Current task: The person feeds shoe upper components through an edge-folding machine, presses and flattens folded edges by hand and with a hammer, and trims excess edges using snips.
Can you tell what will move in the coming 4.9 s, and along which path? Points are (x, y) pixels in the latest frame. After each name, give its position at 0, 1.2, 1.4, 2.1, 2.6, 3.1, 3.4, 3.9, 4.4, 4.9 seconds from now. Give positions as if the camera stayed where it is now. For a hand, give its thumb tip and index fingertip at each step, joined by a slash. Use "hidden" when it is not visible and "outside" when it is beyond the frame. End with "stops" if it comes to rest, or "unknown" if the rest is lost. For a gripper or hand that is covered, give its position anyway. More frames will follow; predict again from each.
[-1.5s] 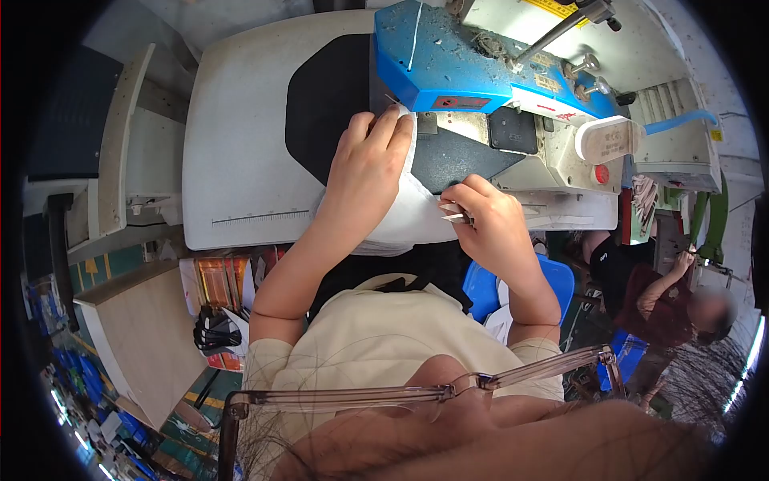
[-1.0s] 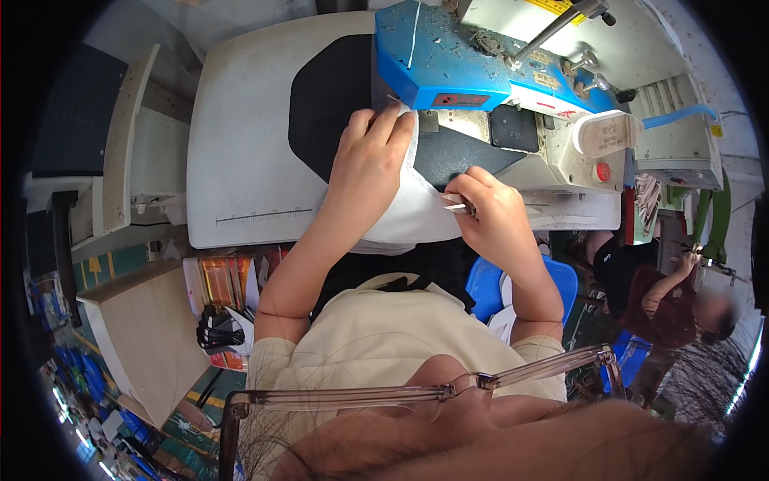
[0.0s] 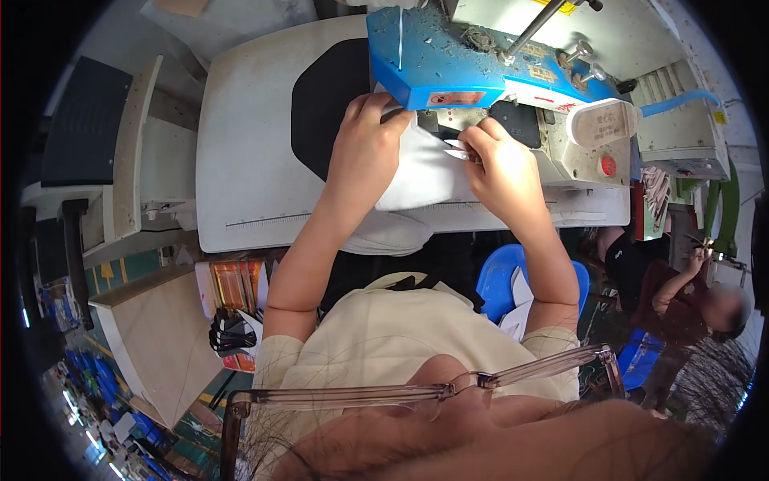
metal thread snips: (464, 152) (469, 147) (465, 145) (434, 147) (449, 155) (450, 154) (451, 155) (411, 156) (401, 114) (407, 115)
white V-shaped shoe upper piece: (417, 168) (402, 132) (398, 128) (382, 109) (371, 89) (358, 62) (352, 48) (353, 40) (266, 111) (257, 150)
left hand: (394, 129)/(409, 106) (425, 159)/(411, 123) (420, 153)/(411, 124) (400, 146)/(403, 124) (379, 132)/(397, 118) (378, 120)/(398, 106) (372, 109)/(395, 93) (344, 37)/(342, 28) (269, 147)/(247, 108) (281, 178)/(253, 146)
right hand: (468, 157)/(467, 148) (471, 147)/(471, 139) (466, 146)/(468, 137) (428, 152)/(435, 148) (433, 143)/(446, 147) (435, 140)/(448, 144) (437, 140)/(450, 144) (418, 170)/(422, 148) (405, 130)/(412, 109) (411, 131)/(417, 112)

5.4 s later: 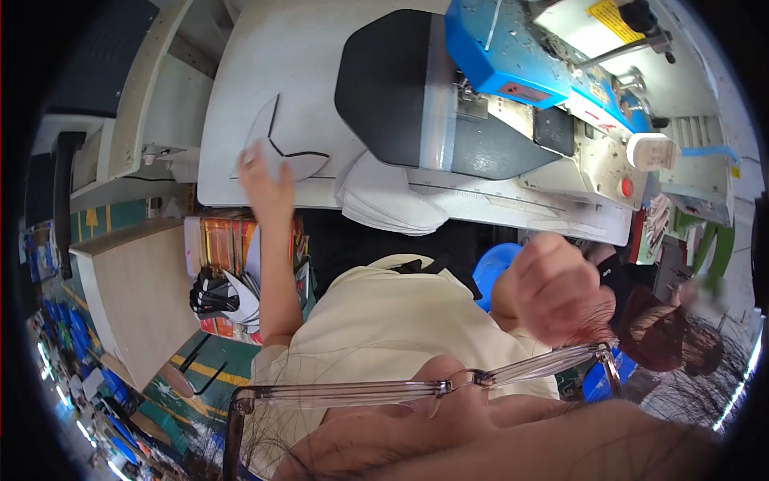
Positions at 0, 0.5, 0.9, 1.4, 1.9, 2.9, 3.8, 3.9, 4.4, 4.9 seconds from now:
metal thread snips: (519, 165) (596, 310) (545, 257) (514, 232) (476, 130) (505, 205) (524, 134) (525, 130) (515, 138) (510, 135)
white V-shaped shoe upper piece: (384, 198) (384, 198) (390, 199) (452, 205) (452, 199) (446, 190) (467, 149) (469, 146) (469, 133) (446, 111)
left hand: (280, 163)/(261, 141) (385, 158)/(387, 144) (376, 153)/(378, 138) (426, 206)/(438, 189) (450, 148)/(459, 117) (438, 126)/(464, 97) (459, 120)/(454, 103) (462, 125)/(455, 103) (460, 129)/(459, 103) (464, 132)/(461, 108)
right hand: (580, 346)/(553, 316) (611, 350)/(601, 305) (553, 246)/(528, 218) (490, 209)/(495, 181) (469, 134)/(470, 108) (494, 202)/(499, 191) (522, 142)/(529, 134) (529, 143)/(531, 121) (515, 141)/(517, 129) (509, 138)/(511, 130)

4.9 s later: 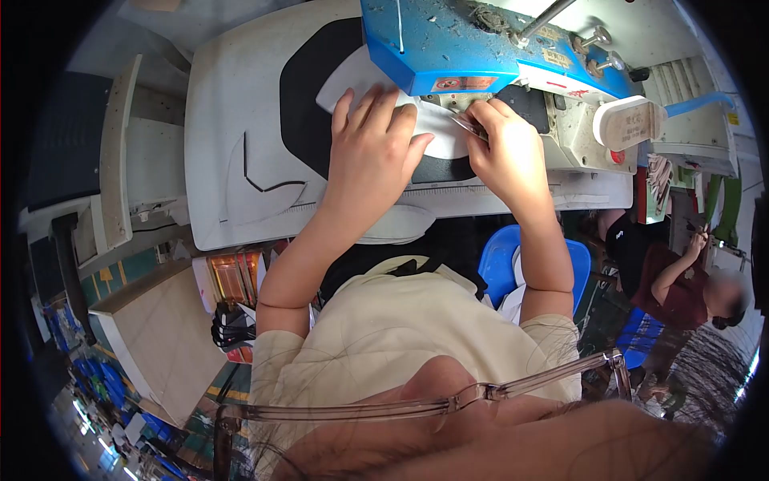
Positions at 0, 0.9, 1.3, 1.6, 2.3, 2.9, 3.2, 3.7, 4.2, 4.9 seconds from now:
metal thread snips: (471, 126) (442, 124) (461, 130) (460, 129) (412, 120) (408, 112) (409, 127) (504, 203) (473, 215) (472, 215)
white V-shaped shoe upper piece: (396, 118) (378, 88) (362, 61) (350, 35) (298, 48) (230, 175) (244, 201) stops
white V-shaped shoe upper piece: (394, 225) (394, 225) (394, 225) (394, 225) (394, 225) (394, 225) (394, 225) (394, 225) (356, 230) (361, 222)
left hand: (419, 136)/(410, 113) (393, 120)/(401, 104) (379, 110)/(395, 99) (372, 97)/(393, 84) (277, 34)/(278, 12) (218, 194)/(189, 161) (294, 181)/(287, 163) (374, 191)/(369, 181) (363, 181)/(358, 168) (356, 188)/(356, 180)
right hand: (470, 131)/(470, 121) (433, 131)/(438, 126) (444, 124)/(455, 126) (443, 121)/(456, 126) (414, 139)/(422, 115) (405, 123)/(415, 97) (410, 140)/(410, 116) (482, 181)/(487, 170) (448, 194)/(455, 197) (445, 193)/(454, 198)

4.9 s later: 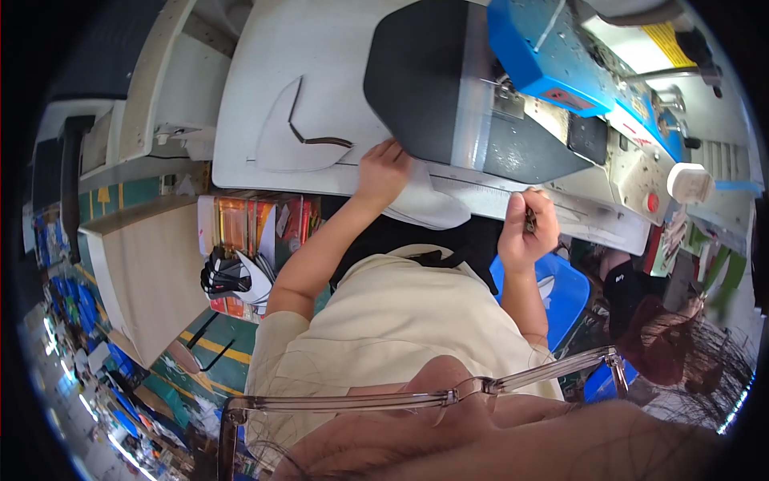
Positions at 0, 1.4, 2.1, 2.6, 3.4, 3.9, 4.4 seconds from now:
metal thread snips: (530, 219) (484, 223) (499, 107) (554, 192) (525, 219) (525, 175) (542, 138)
white V-shaped shoe upper piece: (418, 195) (447, 210) (477, 200) (477, 192) (467, 196) (481, 176) (491, 152)
left hand: (405, 163)/(407, 154) (430, 198)/(437, 198) (481, 133)/(488, 114) (474, 117)/(498, 92) (473, 115)/(502, 94) (477, 108)/(501, 89) (487, 108)/(503, 89)
right hand: (511, 191)/(517, 198) (467, 211)/(477, 197) (509, 118)/(505, 99) (547, 184)/(557, 194) (507, 204)/(528, 198) (525, 176)/(529, 174) (542, 150)/(546, 133)

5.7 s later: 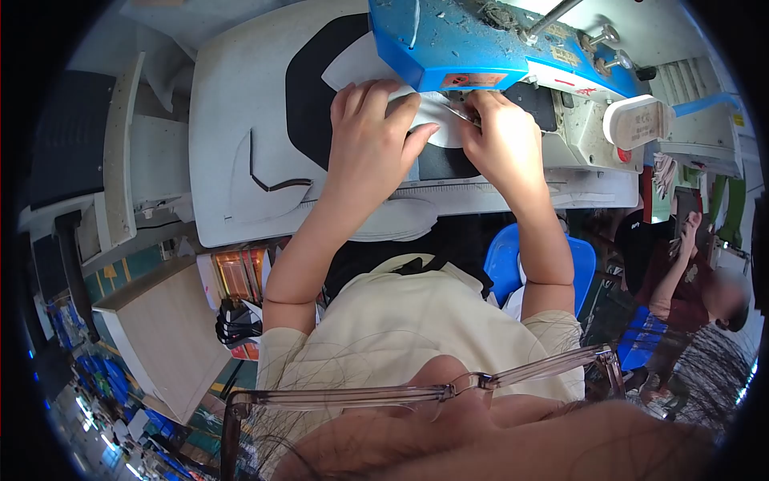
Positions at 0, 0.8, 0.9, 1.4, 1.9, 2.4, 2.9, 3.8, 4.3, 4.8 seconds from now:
metal thread snips: (465, 115) (461, 126) (461, 126) (464, 124) (419, 115) (418, 99) (439, 143) (431, 133) (418, 114) (510, 166)
white V-shaped shoe upper piece: (399, 106) (385, 74) (381, 68) (348, 25) (309, 40) (233, 142) (243, 196) stops
white V-shaped shoe upper piece: (394, 220) (394, 220) (394, 220) (394, 220) (394, 220) (394, 220) (351, 229) (418, 216) (414, 207) (414, 196)
left hand: (429, 129)/(415, 100) (386, 112)/(408, 95) (383, 110)/(405, 94) (359, 66)/(377, 50) (276, 31)/(275, 11) (225, 173)/(199, 149) (349, 173)/(342, 158) (407, 154)/(412, 123) (407, 144)/(410, 115) (392, 134)/(407, 96)
right hand: (466, 118)/(472, 107) (450, 129)/(459, 127) (451, 126)/(459, 126) (450, 124)/(461, 125) (419, 134)/(427, 103) (421, 117)/(426, 98) (433, 150)/(431, 125) (433, 136)/(431, 107) (431, 123)/(421, 99) (503, 161)/(514, 163)

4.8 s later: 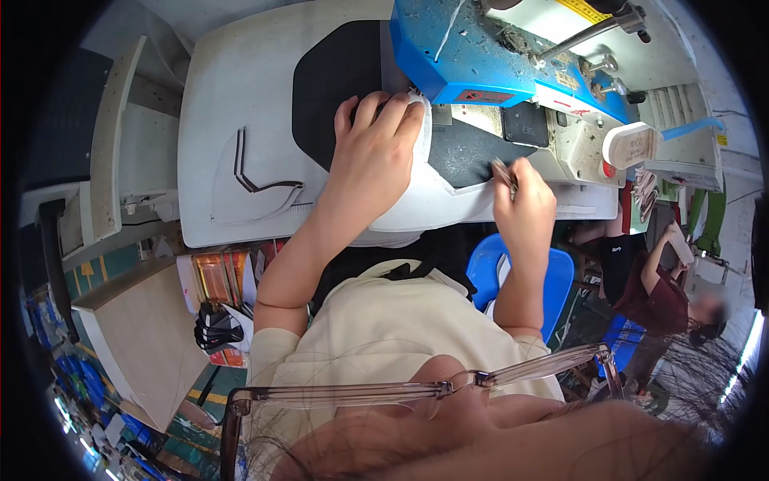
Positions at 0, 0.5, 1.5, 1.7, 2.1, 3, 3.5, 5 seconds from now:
metal thread snips: (506, 178) (496, 194) (477, 149) (481, 138) (487, 128) (466, 133) (455, 145) (449, 145)
white V-shaped shoe upper piece: (423, 202) (428, 206) (434, 173) (439, 165) (438, 141) (414, 109) (400, 86) (366, 28)
left hand: (396, 141)/(415, 105) (396, 140)/(421, 107) (406, 131)/(420, 105) (416, 130)/(420, 107) (435, 148)/(419, 111) (415, 137)/(421, 113) (393, 126)/(414, 108) (340, 26)/(341, 20)
right hand: (499, 173)/(509, 175) (492, 189)/(508, 167) (482, 159)/(484, 145) (488, 149)/(488, 135) (490, 131)/(496, 124) (467, 135)/(469, 128) (450, 149)/(454, 143) (443, 161)/(452, 136)

